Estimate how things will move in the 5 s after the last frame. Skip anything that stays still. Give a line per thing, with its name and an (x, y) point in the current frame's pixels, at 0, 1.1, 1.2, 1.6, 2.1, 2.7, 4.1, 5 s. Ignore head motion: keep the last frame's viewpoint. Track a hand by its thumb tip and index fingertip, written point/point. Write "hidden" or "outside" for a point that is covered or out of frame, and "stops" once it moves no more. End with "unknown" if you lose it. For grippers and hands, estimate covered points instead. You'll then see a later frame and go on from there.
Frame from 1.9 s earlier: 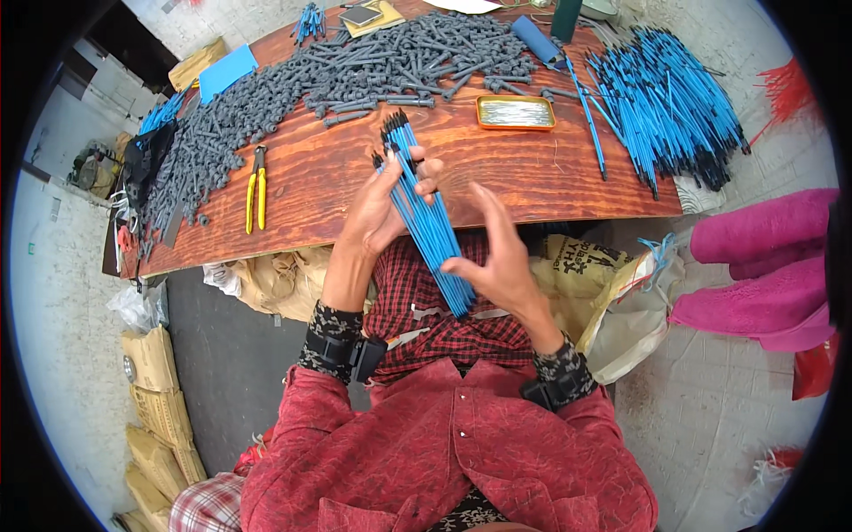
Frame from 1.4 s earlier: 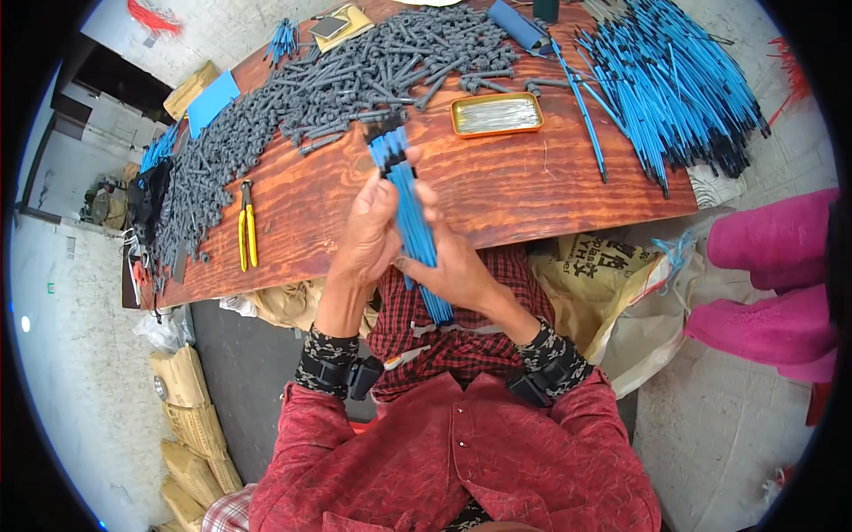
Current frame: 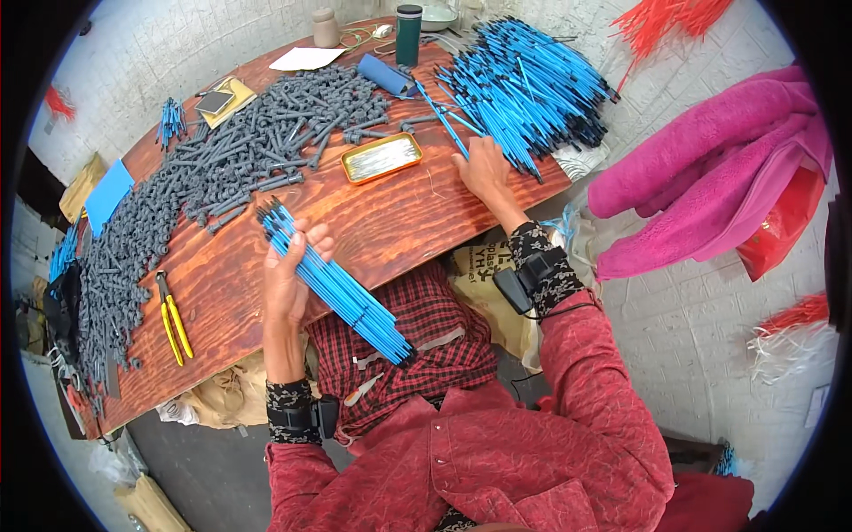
bundle of blue ribs with black tips: (335, 283) (336, 279) (337, 282) (331, 283) (335, 284) (322, 285) (325, 295) (335, 300)
blue hinged rib with black tip: (442, 117) (353, 217) (344, 221) (337, 234) (336, 240) (329, 268) hidden hidden
left hand: (299, 234)/(304, 223) (300, 223)/(302, 214) (298, 226)/(298, 219) (288, 222)/(287, 217) (299, 230)/(294, 212) (282, 236)/(286, 213) (318, 248)/(317, 231) (329, 249)/(328, 240)
right hand: (468, 145)/(474, 144) (422, 239)/(416, 239) (412, 249)/(404, 249) (400, 270)/(393, 254) (394, 286)/(389, 271) (384, 311)/(382, 291) (350, 338)/(354, 339) (318, 213)/(295, 196)

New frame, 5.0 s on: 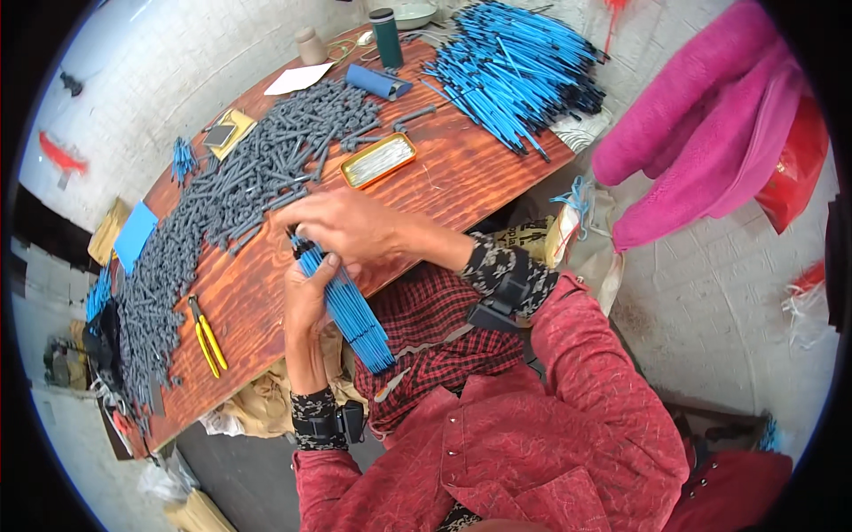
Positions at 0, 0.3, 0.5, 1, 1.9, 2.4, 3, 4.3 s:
blue hinged rib with black tip: hidden (465, 109) (467, 107) (452, 130) (448, 92) (459, 81) (365, 239) (364, 276)
left hand: (334, 254)/(334, 247) (309, 247)/(307, 238) (308, 243)/(306, 239) (306, 244)/(304, 243) (305, 243)/(303, 242) (305, 247)/(306, 244) (309, 241)/(305, 236) (300, 257)/(305, 241)
right hand: (315, 223)/(293, 211) (490, 133)/(491, 128) (498, 133)/(502, 131) (496, 152)/(498, 152) (479, 99)/(475, 101) (502, 124)/(494, 123) (437, 273)/(436, 274) (420, 312)/(413, 304)

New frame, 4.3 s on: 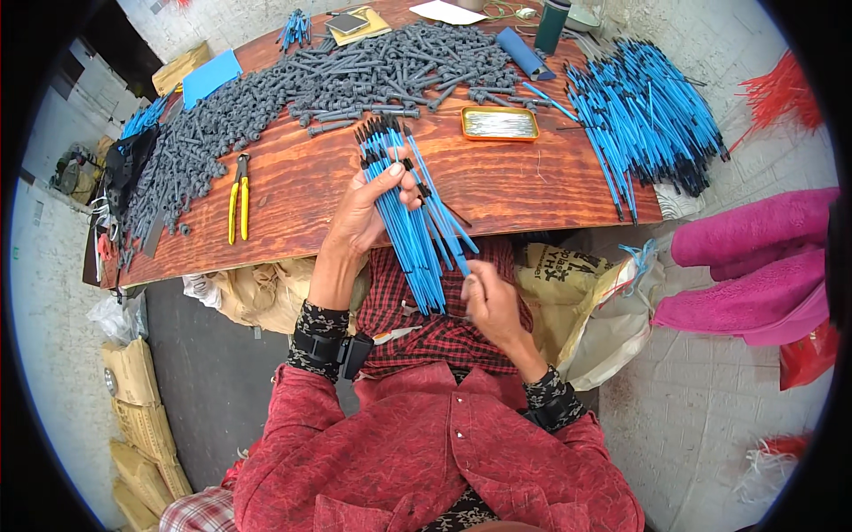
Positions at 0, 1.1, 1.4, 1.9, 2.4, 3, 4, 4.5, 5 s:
bundle of blue ribs with black tips: (406, 221) (414, 223) (405, 213) (413, 221) (414, 239) (413, 297) (417, 310) stops
blue hinged rib with black tip: (442, 217) (442, 192) (448, 188) (434, 212) hidden hidden hidden hidden hidden
left hand: (395, 166)/(405, 154) (428, 184)/(438, 174) (409, 174)/(417, 159) (419, 180)/(430, 166) (417, 216)/(428, 198) (428, 257)/(430, 242) (428, 278)/(428, 271) (433, 280)/(439, 278) (436, 283)/(440, 274)
right hand: (471, 278)/(467, 267) (451, 216)/(464, 214) (451, 206)/(461, 206) (446, 221)/(452, 218) (416, 262)/(436, 195) (410, 304)/(400, 303) (402, 253)/(391, 239) (413, 243)/(407, 238) (417, 251)/(409, 236)

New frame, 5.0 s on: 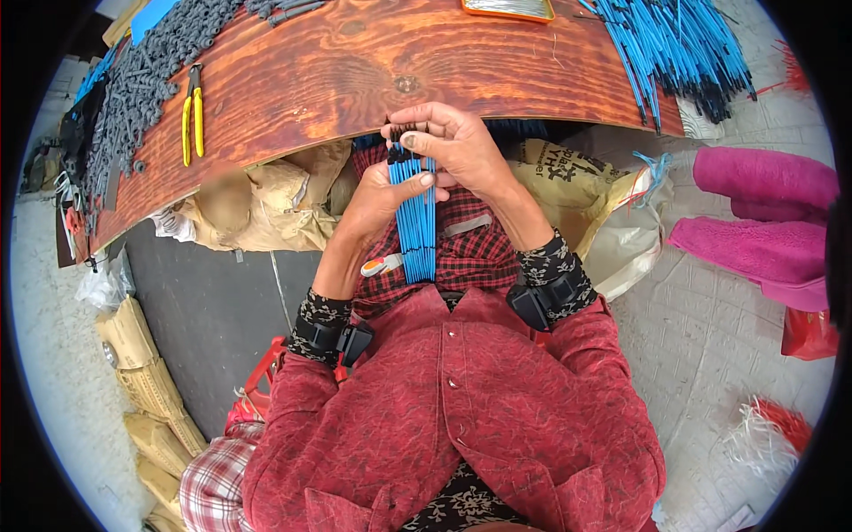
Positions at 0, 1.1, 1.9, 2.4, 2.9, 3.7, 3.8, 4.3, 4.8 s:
right hand: (407, 139)/(396, 122) outside outside (469, 126)/(453, 119) (467, 133)/(445, 122) (461, 131)/(439, 117) (460, 131)/(438, 115) (450, 122)/(434, 114) (450, 124)/(433, 118)

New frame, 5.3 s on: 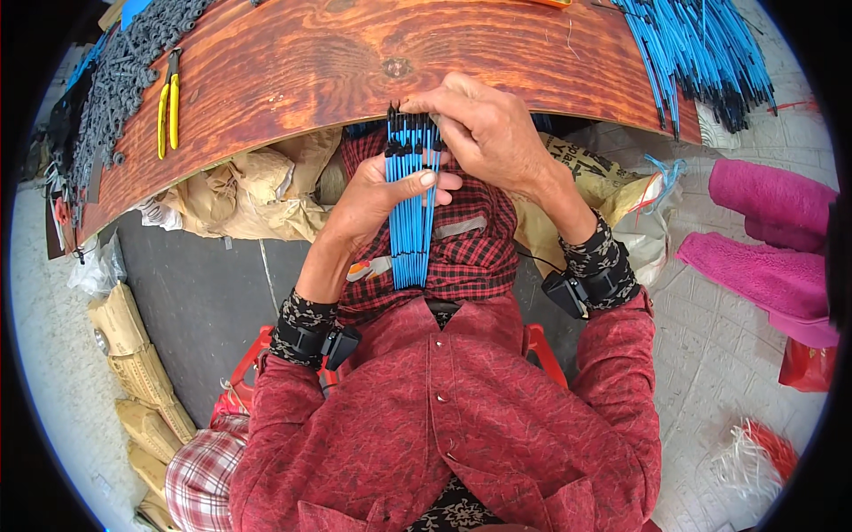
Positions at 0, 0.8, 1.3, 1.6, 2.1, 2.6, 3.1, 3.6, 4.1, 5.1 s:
bundle of blue ribs with black tips: (411, 198) (409, 197) (408, 197) (410, 199) (399, 209) (165, 38) outside (362, 213) (369, 204) (368, 196)
thin metal wire: (421, 116) (412, 114) (405, 113) (406, 119) (397, 157) hidden hidden hidden (359, 109) (371, 118)
left hand: (436, 175)/(441, 157) (431, 172)/(435, 149) (430, 174)/(439, 158) (433, 180)/(440, 169) (417, 217)/(431, 199) (209, 24)/outside unknown
right hand: (441, 115)/(413, 105) (441, 111)/(405, 104) (429, 111)/(402, 105) (425, 91)/(406, 79) (470, 126)/(374, 180) (258, 165)/(220, 52) (258, 33)/outside (355, 206)/(342, 206) (369, 221)/(355, 215) outside

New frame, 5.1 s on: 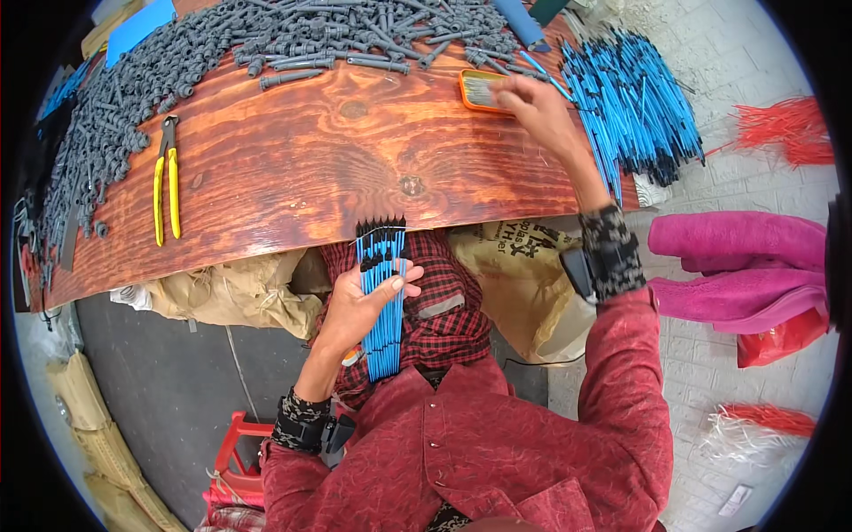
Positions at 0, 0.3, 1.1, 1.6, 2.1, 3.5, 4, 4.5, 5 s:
right hand: (497, 97)/(493, 89) (483, 90)/(486, 88) (473, 102)/(465, 100) (424, 218)/(408, 211) (421, 218)/(411, 214) (415, 225)/(406, 214) (413, 228)/(404, 218) (409, 232)/(399, 217) (399, 233)/(392, 218)

